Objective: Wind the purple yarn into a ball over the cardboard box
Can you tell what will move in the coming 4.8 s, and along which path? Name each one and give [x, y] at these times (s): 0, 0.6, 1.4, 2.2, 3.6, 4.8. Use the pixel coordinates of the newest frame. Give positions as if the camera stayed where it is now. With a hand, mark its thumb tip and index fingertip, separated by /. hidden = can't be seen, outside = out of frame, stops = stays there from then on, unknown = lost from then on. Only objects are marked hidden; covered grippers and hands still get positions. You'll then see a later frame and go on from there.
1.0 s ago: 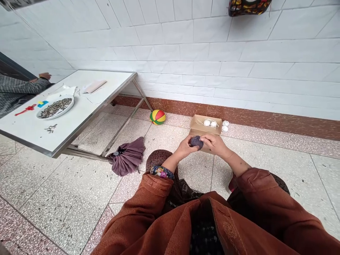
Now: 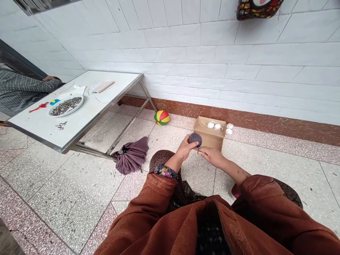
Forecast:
purple yarn ball: [195, 140] [204, 150] [198, 142] [197, 141] [200, 144] [202, 149]
left hand: [200, 143]/[197, 137] [205, 150]/[206, 140] [199, 144]/[197, 136] [198, 144]/[197, 139] [200, 147]/[200, 137] [204, 153]/[204, 145]
right hand: [199, 152]/[198, 154] [206, 140]/[206, 143] [202, 149]/[202, 152] [203, 148]/[202, 150] [203, 143]/[205, 147] [204, 140]/[205, 142]

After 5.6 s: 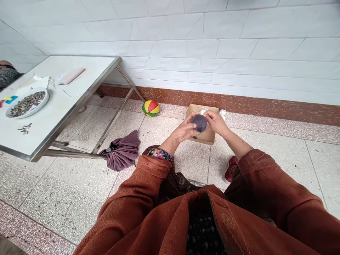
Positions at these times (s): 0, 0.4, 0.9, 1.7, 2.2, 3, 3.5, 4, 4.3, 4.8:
purple yarn ball: [200, 123] [198, 121] [200, 123] [198, 123] [197, 126] [193, 122] [198, 123] [193, 119] [195, 121] [199, 122]
right hand: [202, 116]/[203, 120] [201, 123]/[201, 127] [204, 121]/[202, 123] [202, 122]/[202, 125] [200, 123]/[201, 125] [198, 127]/[198, 130] [203, 118]/[204, 123] [199, 127]/[200, 130] [199, 126]/[199, 130] [203, 119]/[203, 123]

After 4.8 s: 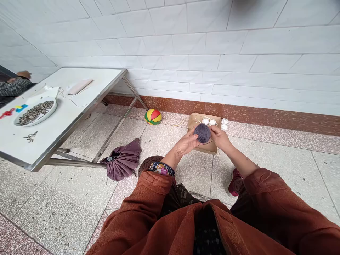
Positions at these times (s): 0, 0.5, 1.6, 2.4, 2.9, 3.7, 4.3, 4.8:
left hand: [199, 136]/[203, 125] [202, 141]/[202, 131] [202, 143]/[206, 128] [201, 142]/[205, 128] [200, 140]/[199, 129] [203, 139]/[206, 128] [206, 142]/[205, 132] [201, 135]/[202, 127]
right hand: [206, 130]/[206, 134] [204, 133]/[206, 135] [205, 130]/[206, 134] [207, 129]/[207, 133] [201, 138]/[201, 140] [207, 130]/[207, 134] [206, 138]/[206, 140] [207, 134]/[206, 137]

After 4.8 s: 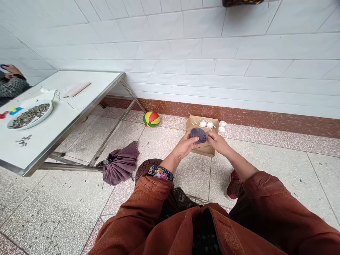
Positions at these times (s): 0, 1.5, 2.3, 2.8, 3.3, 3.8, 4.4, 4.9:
purple yarn ball: [198, 135] [193, 133] [198, 135] [196, 137] [201, 138] [199, 143] [195, 136] [204, 146]
left hand: [199, 138]/[199, 130] [197, 134]/[193, 129] [197, 137]/[198, 130] [200, 138]/[196, 132] [200, 139]/[201, 131] [203, 147]/[201, 138] [197, 138]/[197, 132] [205, 150]/[205, 132]
right hand: [204, 136]/[204, 140] [200, 142]/[200, 144] [203, 138]/[204, 140] [201, 144]/[201, 147] [205, 134]/[207, 138] [203, 140]/[202, 142] [202, 142]/[203, 145] [205, 133]/[206, 136]

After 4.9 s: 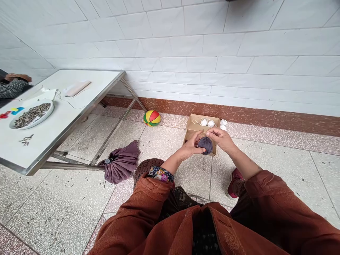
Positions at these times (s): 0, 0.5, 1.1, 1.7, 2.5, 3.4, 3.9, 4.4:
purple yarn ball: [205, 145] [194, 134] [203, 142] [200, 141] [195, 134] [196, 133] [205, 143] [193, 133]
left hand: [206, 150]/[205, 132] [197, 135]/[194, 129] [203, 146]/[205, 133] [204, 144]/[202, 136] [196, 136]/[195, 129] [198, 136]/[194, 129] [208, 146]/[208, 136] [197, 134]/[193, 129]
right hand: [206, 133]/[206, 136] [200, 144]/[199, 146] [205, 134]/[206, 137] [203, 138]/[203, 141] [204, 138]/[203, 141] [203, 139]/[204, 142] [207, 132]/[207, 135] [201, 141]/[202, 143]

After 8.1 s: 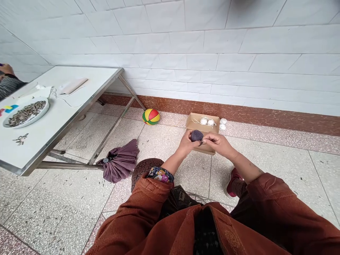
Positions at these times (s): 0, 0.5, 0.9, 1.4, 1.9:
purple yarn ball: [197, 137] [198, 134] [198, 137] [203, 140] hidden
left hand: [202, 143]/[197, 132] [199, 136]/[197, 129] [203, 143]/[198, 132] [203, 144]/[204, 132] unknown

